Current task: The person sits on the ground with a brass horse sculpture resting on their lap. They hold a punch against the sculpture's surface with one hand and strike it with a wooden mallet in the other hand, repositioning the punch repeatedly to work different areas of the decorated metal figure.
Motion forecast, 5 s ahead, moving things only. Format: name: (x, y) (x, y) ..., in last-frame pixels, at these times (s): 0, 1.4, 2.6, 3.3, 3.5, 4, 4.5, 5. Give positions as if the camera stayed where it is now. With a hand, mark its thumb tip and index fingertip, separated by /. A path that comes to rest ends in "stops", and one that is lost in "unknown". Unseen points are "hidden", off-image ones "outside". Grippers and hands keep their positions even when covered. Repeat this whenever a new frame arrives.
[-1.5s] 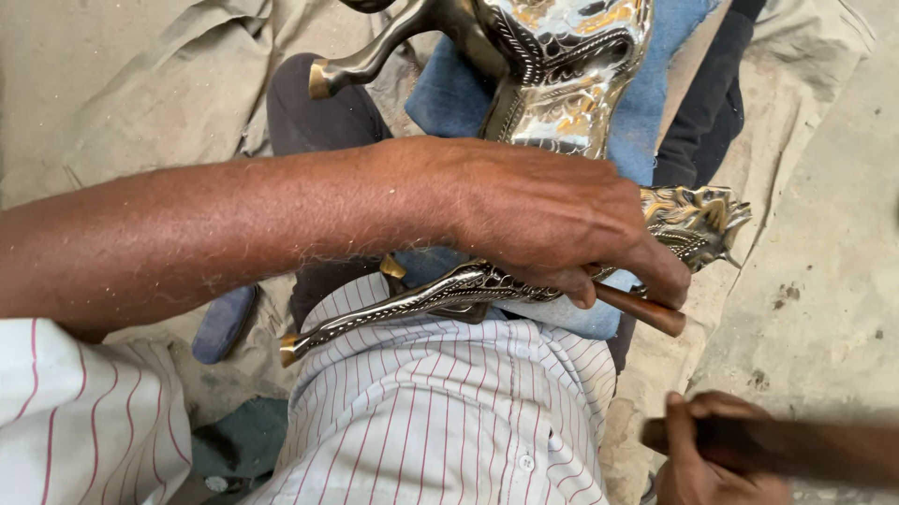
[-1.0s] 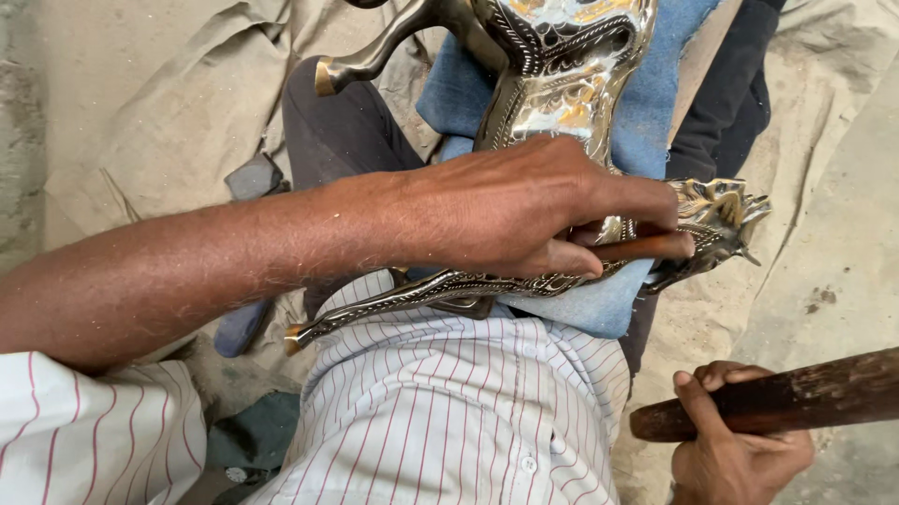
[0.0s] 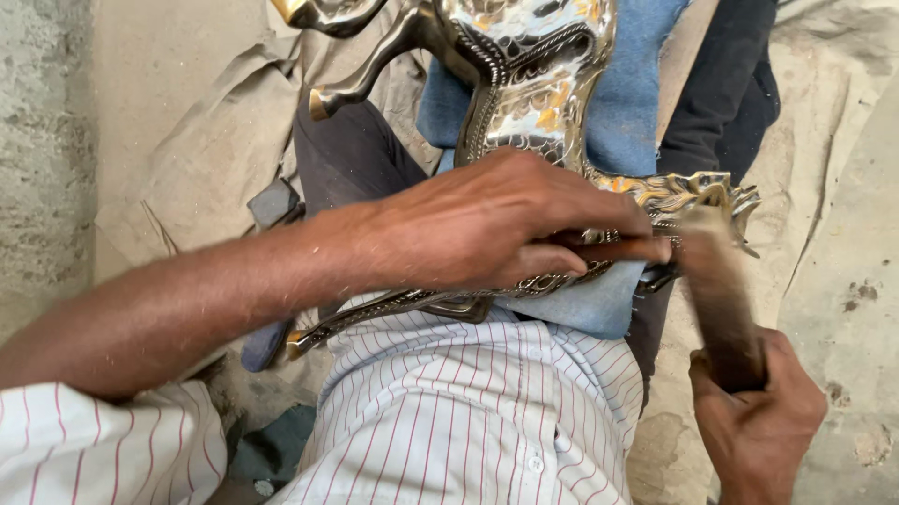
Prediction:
small brown punch: (618, 251) (582, 245) (531, 222) (549, 242) (554, 243) (562, 242) (562, 245) (562, 254)
dark wooden mallet stick: (719, 297) (829, 397) (843, 357) (786, 228) (740, 249) (813, 256) outside outside
left hand: (586, 285)/(649, 228) (564, 266)/(587, 205) (531, 267)/(548, 197) (539, 277)/(560, 205) (544, 280)/(573, 211) (543, 281)/(576, 213) (540, 283)/(579, 211) (535, 292)/(592, 235)
right hand: (705, 357)/(729, 346) (751, 355)/(799, 364) (739, 369)/(780, 349) (814, 345)/(844, 327) (807, 352)/(830, 315) (836, 358)/(869, 317) (819, 365)/(846, 350) (820, 393)/(841, 366)

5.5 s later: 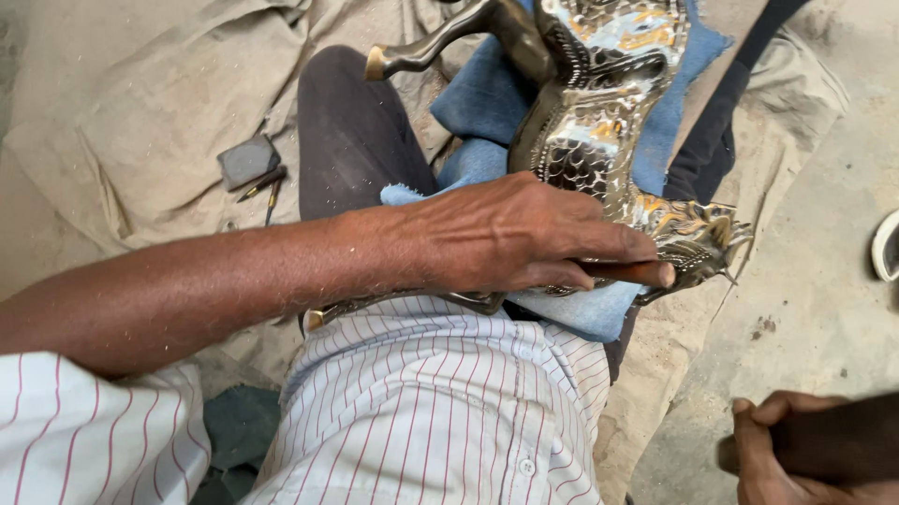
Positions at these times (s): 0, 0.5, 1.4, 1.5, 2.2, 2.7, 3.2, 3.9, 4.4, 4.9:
small brown punch: (624, 272) (624, 279) (571, 128) (583, 129) (685, 197) (690, 194) (687, 194) (684, 204) (685, 208) (684, 215)
dark wooden mallet stick: (836, 442) (831, 451) (772, 434) (762, 423) (786, 363) (772, 325) (748, 273) (730, 289) (756, 279) (766, 343)
left hand: (589, 299)/(663, 253) (583, 299)/(656, 259) (571, 180)/(588, 80) (584, 185)/(603, 90) (659, 229)/(717, 169) (669, 224)/(720, 167) (668, 227)/(715, 176) (651, 239)/(709, 188) (653, 233)/(710, 189) (654, 236)/(700, 198)
right hand: (752, 416)/(769, 409) (730, 406)/(762, 404) (609, 334)/(649, 338) (606, 336)/(648, 336) (714, 339)/(760, 332) (704, 347)/(726, 342) (727, 354)/(716, 352) (722, 362)/(732, 348) (712, 361)/(735, 343) (703, 363)/(720, 361)

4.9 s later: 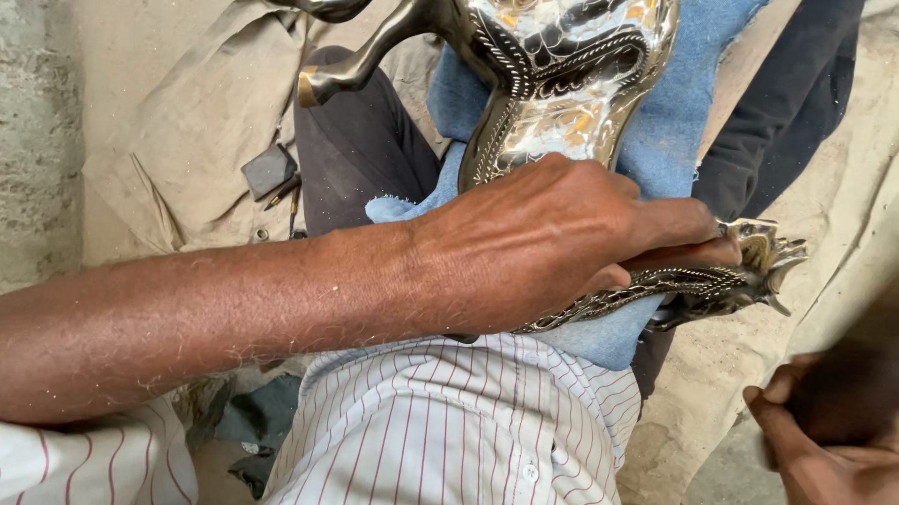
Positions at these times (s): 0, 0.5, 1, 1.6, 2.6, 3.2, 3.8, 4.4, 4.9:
small brown punch: (678, 257) (676, 263) (702, 268) (682, 262) (681, 291) (662, 321) (669, 319) (656, 304) (658, 309)
dark wooden mallet stick: (853, 386) (833, 411) (830, 436) (825, 415) (834, 428) (835, 489) (793, 460) (798, 376) (799, 430)
left hand: (638, 281)/(701, 234) (648, 281)/(691, 252) (658, 278)/(733, 246) (649, 283)/(710, 245) (630, 305)/(704, 273) (607, 341)/(710, 314) (626, 344)/(705, 309) (679, 326)/(665, 293) (650, 327)/(671, 299)
right hand: (759, 399)/(782, 401) (746, 400)/(784, 382) (752, 422)/(803, 397) (740, 397)/(780, 392) (738, 415)/(780, 411) (721, 446)/(744, 449) (671, 439)/(718, 437) (678, 423)/(701, 418) (691, 426)/(722, 414)

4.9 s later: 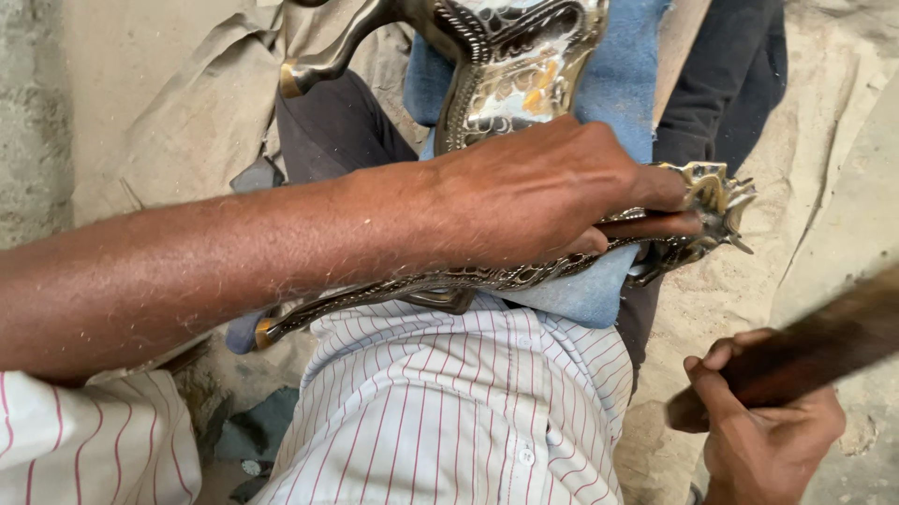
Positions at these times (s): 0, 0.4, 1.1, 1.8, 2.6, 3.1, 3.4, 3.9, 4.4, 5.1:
small brown punch: (648, 226) (648, 230) (649, 238) (652, 245) (657, 252) (656, 256) (650, 255) (650, 178) (659, 194) (614, 247)
dark wooden mallet stick: (804, 353) (773, 306) (762, 318) (756, 323) (791, 402) (799, 409) (726, 347) (815, 343) (804, 350) (755, 331)
left hand: (643, 245)/(659, 213) (598, 250)/(671, 208) (592, 266)/(678, 220) (600, 270)/(687, 229) (599, 268)/(697, 238) (601, 273)/(681, 247) (612, 274)/(689, 245) (618, 212)/(668, 156) (650, 207)/(658, 184) (592, 267)/(636, 229)
right hand: (698, 369)/(726, 352) (680, 366)/(707, 349) (666, 371)/(698, 358) (661, 373)/(685, 362) (660, 377)/(698, 373) (661, 379)/(699, 381) (647, 384)/(675, 381) (715, 356)/(763, 338) (758, 327)/(808, 320) (640, 375)/(678, 358)

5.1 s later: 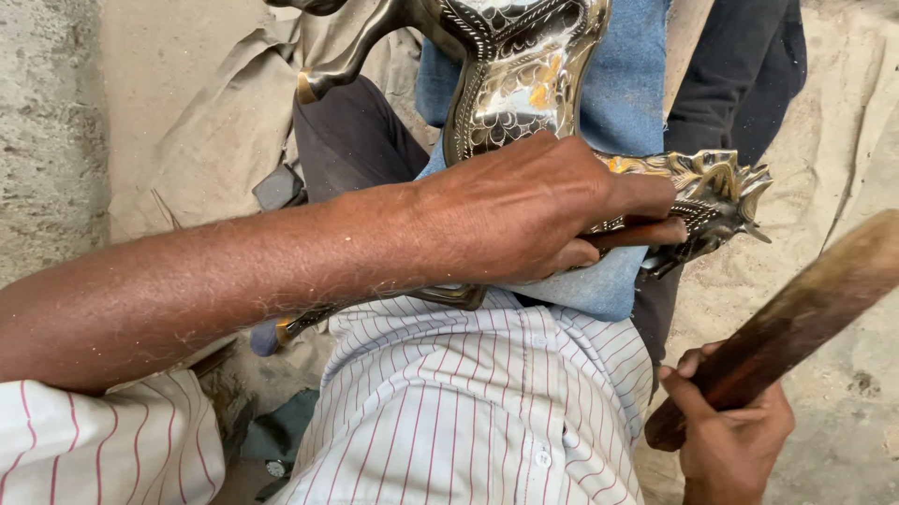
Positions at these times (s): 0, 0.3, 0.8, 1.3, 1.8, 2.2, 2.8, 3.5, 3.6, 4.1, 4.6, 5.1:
small brown punch: (635, 236) (643, 240) (653, 252) (648, 247) (641, 261) (634, 264) (625, 277) (606, 215) (589, 219) (563, 215) (549, 215) (535, 190)
dark wooden mallet stick: (789, 325) (797, 339) (791, 317) (764, 323) (773, 320) (787, 363) (782, 354) (807, 410) (783, 377) outside outside (897, 307)
left hand: (612, 258)/(657, 216) (627, 265)/(649, 234) (677, 262)/(655, 238) (637, 269)/(641, 240) (660, 273)/(634, 251) (619, 284)/(634, 250) (582, 285)/(614, 262) (580, 246)/(612, 202) (570, 249)/(596, 207) (552, 255)/(587, 177) (545, 263)/(573, 187) (525, 243)/(538, 149)
right hand: (667, 374)/(706, 355) (669, 384)/(697, 375) (684, 376)/(715, 356) (669, 378)/(698, 360) (685, 371)/(716, 364) (662, 372)/(701, 361) (671, 383)/(703, 375) (723, 381)/(803, 361) (671, 376)/(725, 352) (785, 380)/(853, 354) outside (755, 333)/(812, 289)

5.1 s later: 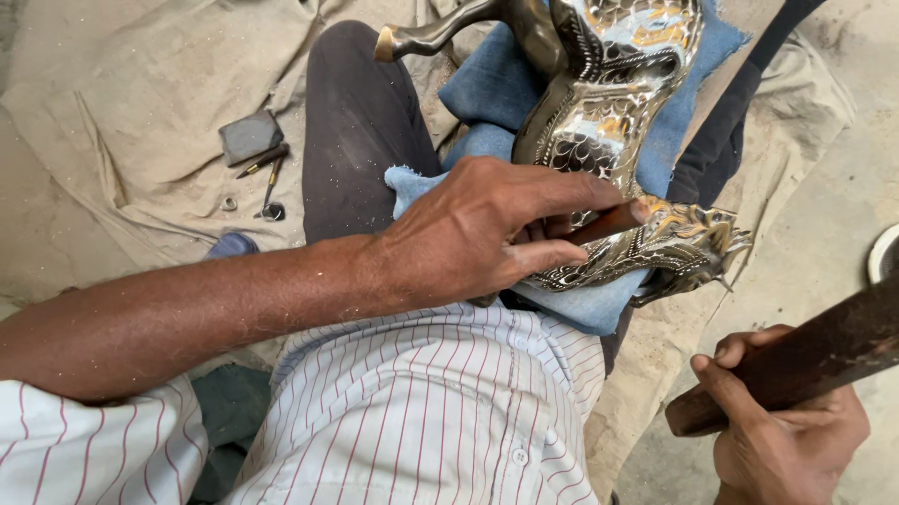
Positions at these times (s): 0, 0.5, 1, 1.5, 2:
small brown punch: (604, 224) (603, 244) (606, 256) stops
dark wooden mallet stick: (808, 361) (808, 312) (841, 367) (736, 324) (729, 310)
left hand: (579, 265)/(619, 192) (580, 278)/(617, 225) (580, 280)/(624, 229) (580, 287)/(631, 232) (584, 286)/(632, 241)
right hand: (706, 366)/(754, 339) (754, 380)/(786, 367) (755, 390)/(788, 359) (742, 390)/(770, 382) (727, 394)/(750, 376)

